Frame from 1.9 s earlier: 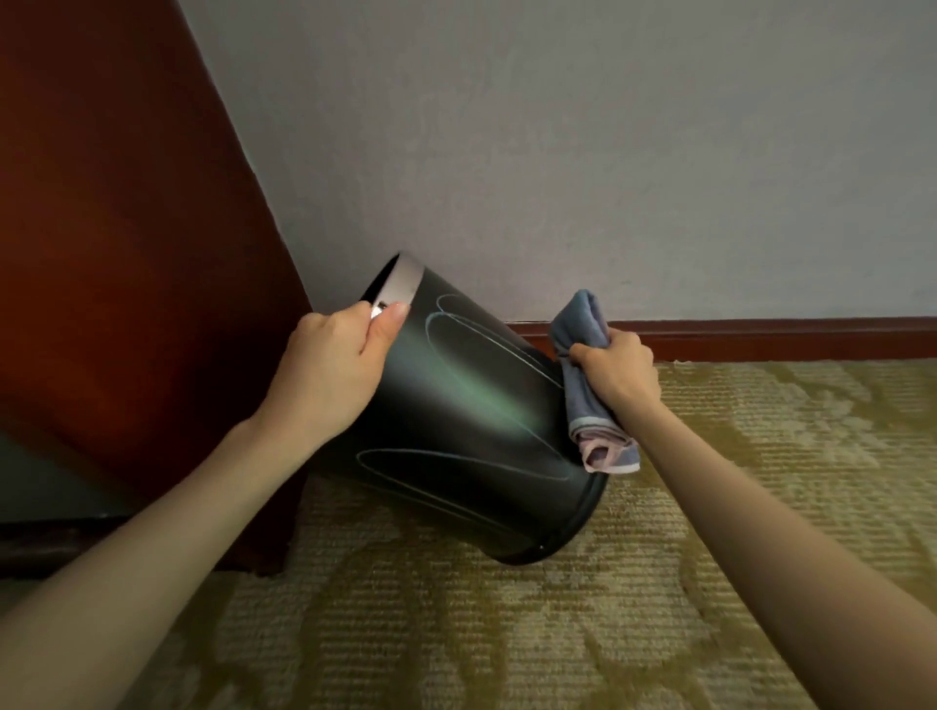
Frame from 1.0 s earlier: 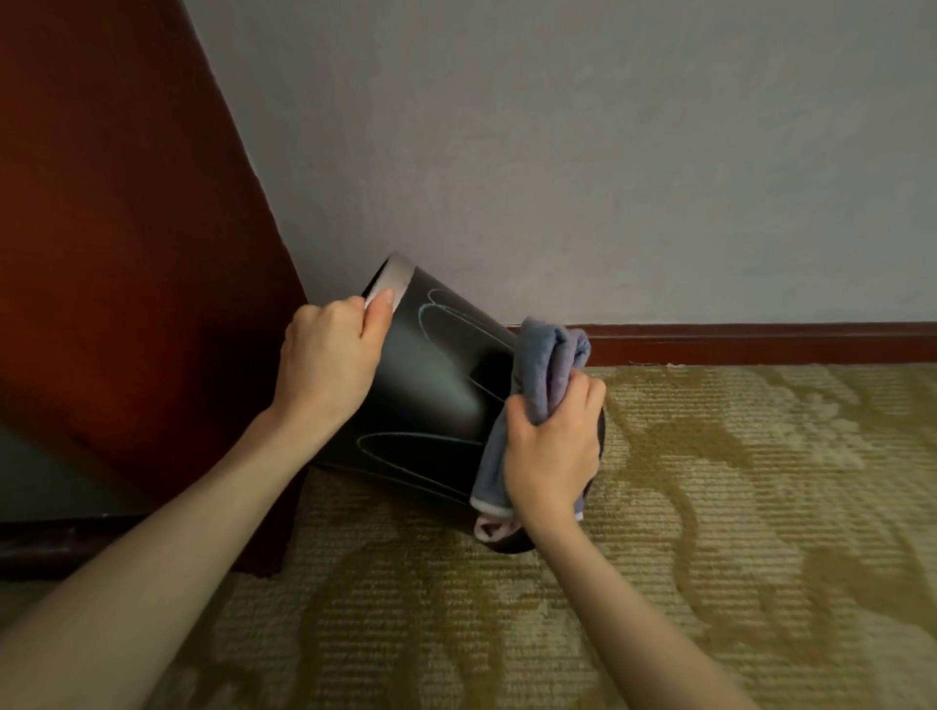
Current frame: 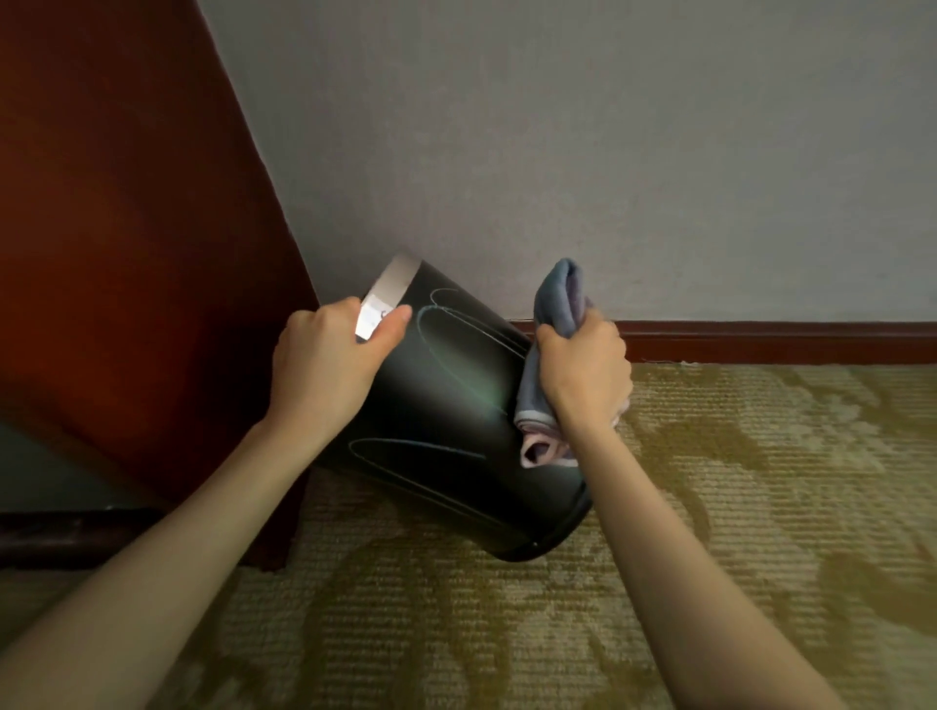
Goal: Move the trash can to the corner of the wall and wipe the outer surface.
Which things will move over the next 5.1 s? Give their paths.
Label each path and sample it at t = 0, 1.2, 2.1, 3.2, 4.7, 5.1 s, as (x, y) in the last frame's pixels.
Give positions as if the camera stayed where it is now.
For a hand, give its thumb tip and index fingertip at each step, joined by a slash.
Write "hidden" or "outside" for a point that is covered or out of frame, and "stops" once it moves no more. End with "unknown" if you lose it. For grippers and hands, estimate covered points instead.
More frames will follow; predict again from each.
folded blue cloth: (550, 363) (510, 402) (518, 337) (548, 324) (509, 320) (494, 315)
left hand: (405, 303)/(361, 348) (408, 360)/(390, 336) (440, 355)/(414, 338) (479, 356)/(434, 356) (429, 425)/(412, 394) (435, 408)/(429, 372)
right hand: (550, 323)/(569, 318) (490, 373)/(522, 363) (509, 292)/(527, 296) (518, 290)/(538, 297) (465, 299)/(495, 296) (466, 279)/(488, 282)

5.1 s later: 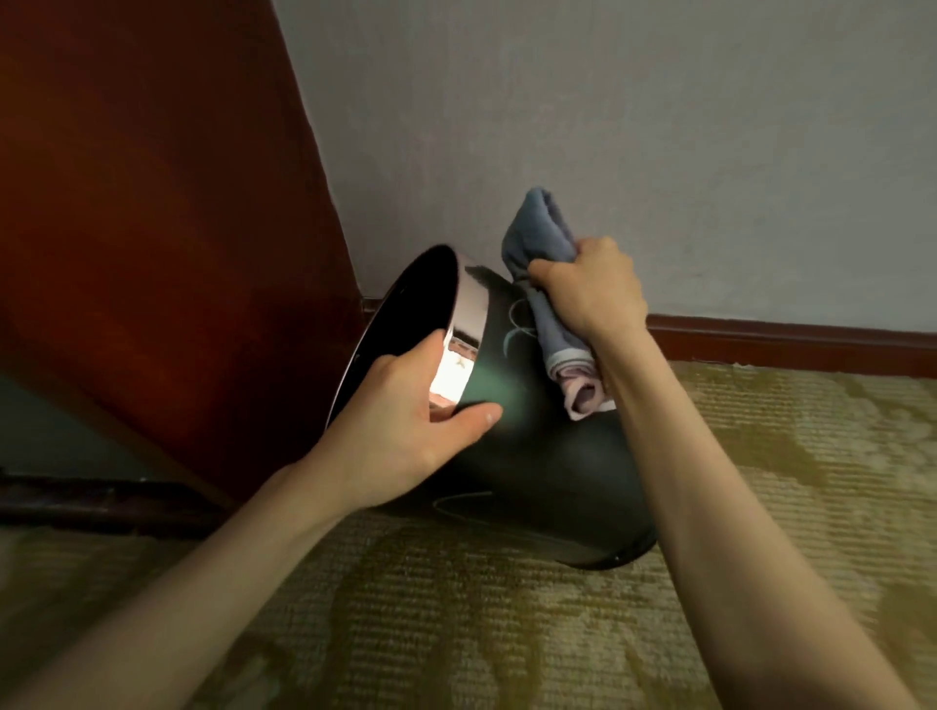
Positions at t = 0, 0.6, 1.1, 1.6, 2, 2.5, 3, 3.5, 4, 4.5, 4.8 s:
black trash can with silver rim: (502, 414) (494, 413) (519, 406) (501, 401) (516, 403) (555, 405) (712, 456) (688, 457) (568, 492) (513, 444) (513, 436)
folded blue cloth: (553, 305) (524, 346) (561, 288) (612, 336) (635, 364) (690, 451) (763, 519) (758, 526) (706, 501) (649, 426) (635, 415)
left hand: (497, 407)/(490, 366) (504, 364)/(513, 304) (505, 383)/(501, 347) (440, 349)/(455, 314) (475, 341)/(480, 312) (607, 340)/(549, 337) (750, 519)/(702, 480) (670, 497)/(617, 484) (583, 400)/(507, 448) (511, 339)/(432, 392) (482, 328)/(417, 390)
right hand: (527, 263)/(548, 267) (523, 307)/(520, 308) (533, 259)/(546, 259) (594, 308)/(605, 310) (640, 320)/(648, 312) (705, 423)/(714, 419) (774, 489)/(771, 490) (767, 494)/(766, 497) (701, 472)/(703, 471) (641, 390)/(643, 392) (629, 374)/(632, 373)

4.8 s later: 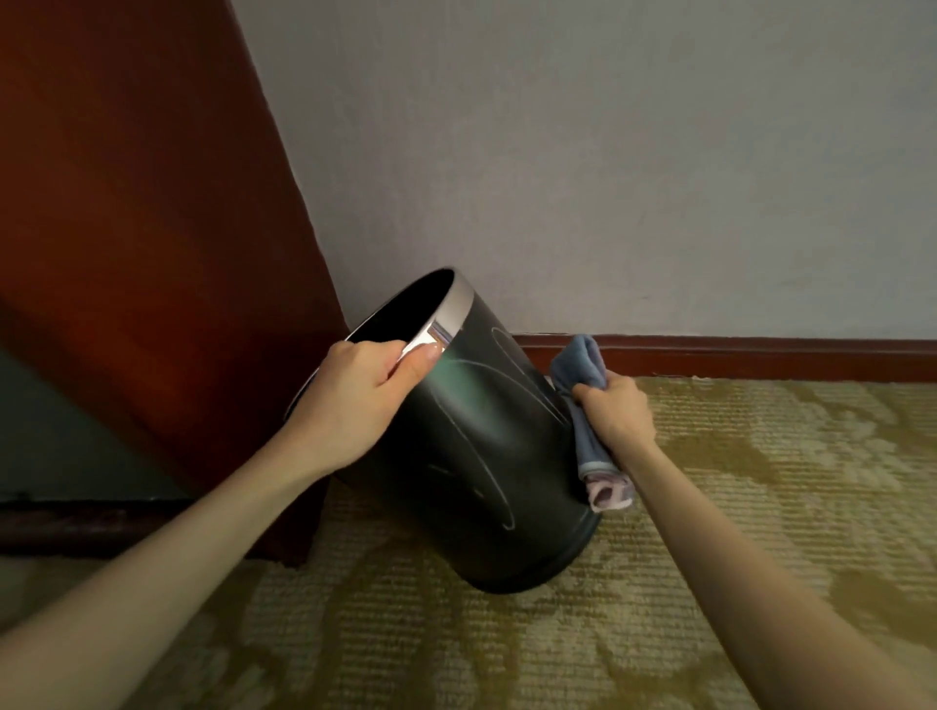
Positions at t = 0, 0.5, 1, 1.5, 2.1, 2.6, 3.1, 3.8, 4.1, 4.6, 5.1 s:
black trash can with silver rim: (461, 432) (450, 411) (441, 413) (453, 423) (419, 409) (428, 408) (458, 413) (520, 440) (517, 440) (500, 429) (548, 446)
folded blue cloth: (589, 422) (535, 435) (527, 432) (567, 393) (480, 396) (502, 371) (558, 366) (584, 347) (587, 354) (538, 401) (599, 354)
left hand: (432, 345)/(383, 398) (431, 285)/(388, 342) (403, 300)/(377, 352) (395, 329)/(367, 378) (372, 286)/(341, 350) (390, 300)/(350, 350) (443, 320)/(405, 385) (428, 372)/(444, 380) (433, 371)/(461, 370) (436, 332)/(439, 363) (486, 387)/(502, 381)
right hand: (580, 385)/(584, 385) (534, 411)/(561, 410) (517, 397)/(545, 396) (546, 353)/(567, 360) (458, 370)/(487, 356) (497, 328)/(512, 334) (541, 332)/(551, 337) (560, 320)/(574, 325) (567, 322)/(590, 327) (511, 376)/(545, 363) (576, 315)/(595, 323)

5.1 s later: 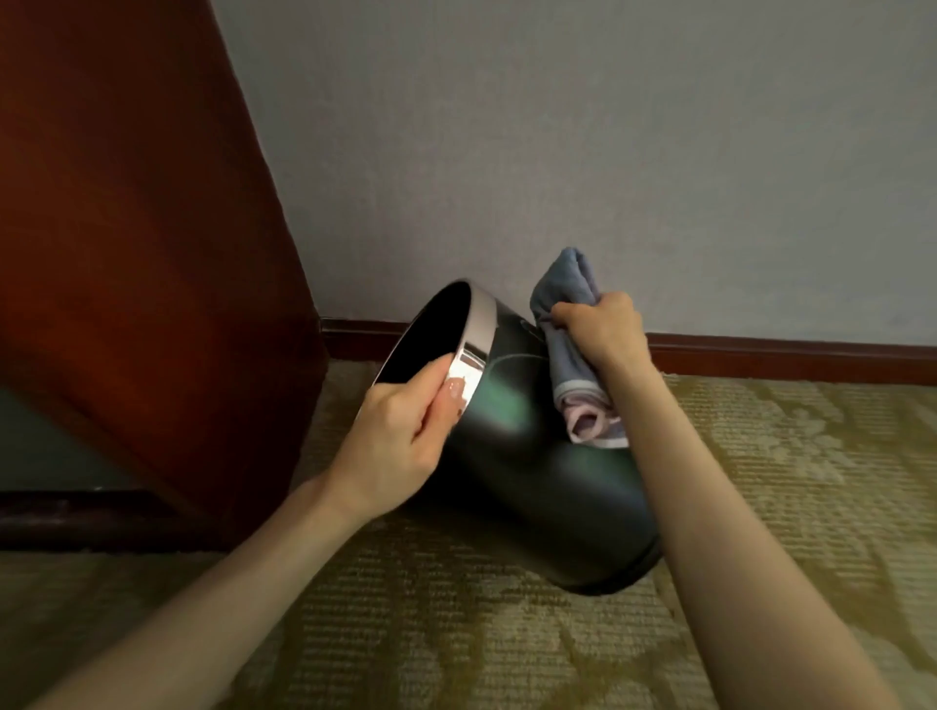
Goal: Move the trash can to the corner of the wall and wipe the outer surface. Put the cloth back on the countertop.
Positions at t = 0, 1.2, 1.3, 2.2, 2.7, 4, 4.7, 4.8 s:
black trash can with silver rim: (520, 439) (506, 440) (505, 438) (519, 440) (512, 436) (429, 386) (466, 402) (466, 402)
folded blue cloth: (572, 348) (530, 375) (538, 386) (601, 349) (629, 396) (559, 413) (671, 337) (664, 327)
left hand: (459, 379)/(476, 373) (464, 355)/(463, 400) (480, 343)/(487, 385) (488, 355)/(477, 403) (441, 360)/(438, 401) (542, 379)/(520, 383) (527, 328)/(521, 278) (533, 273)/(522, 233)
right hand: (552, 308)/(570, 317) (512, 346)/(520, 348) (520, 360)/(530, 366) (583, 319)/(591, 328) (623, 358)/(633, 347) (563, 389)/(563, 386) (652, 301)/(656, 302) (639, 290)/(654, 286)

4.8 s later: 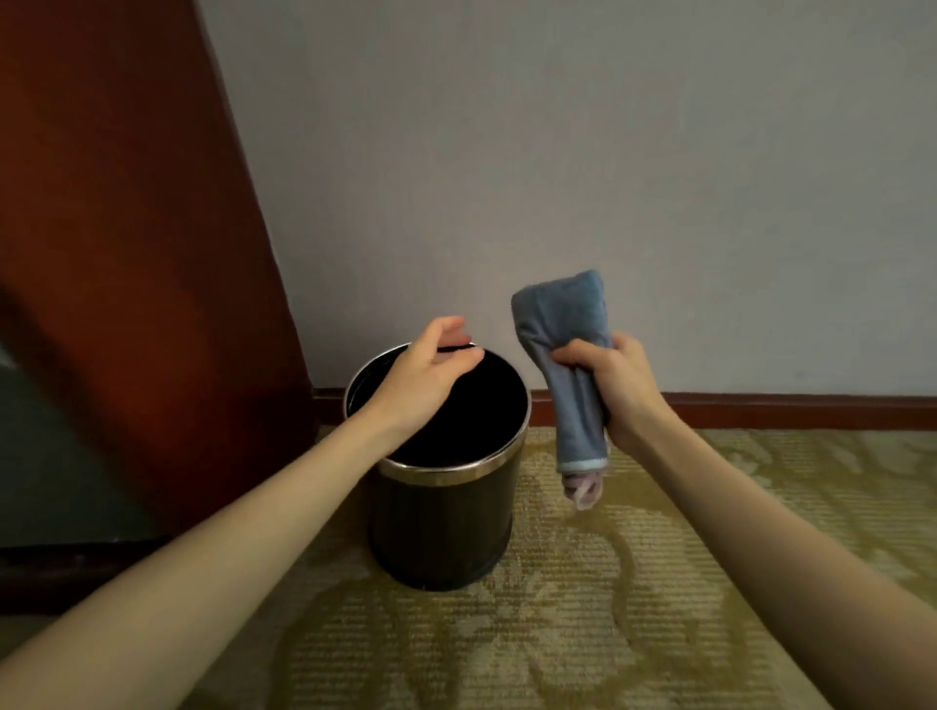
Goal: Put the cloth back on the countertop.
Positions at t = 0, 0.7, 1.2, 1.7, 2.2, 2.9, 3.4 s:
folded blue cloth: (571, 381) (447, 198) outside hidden hidden hidden hidden
left hand: (478, 345)/(471, 317) (388, 111)/(389, 89) outside unknown
right hand: (552, 355)/(561, 352) (413, 182)/(420, 193) outside unknown

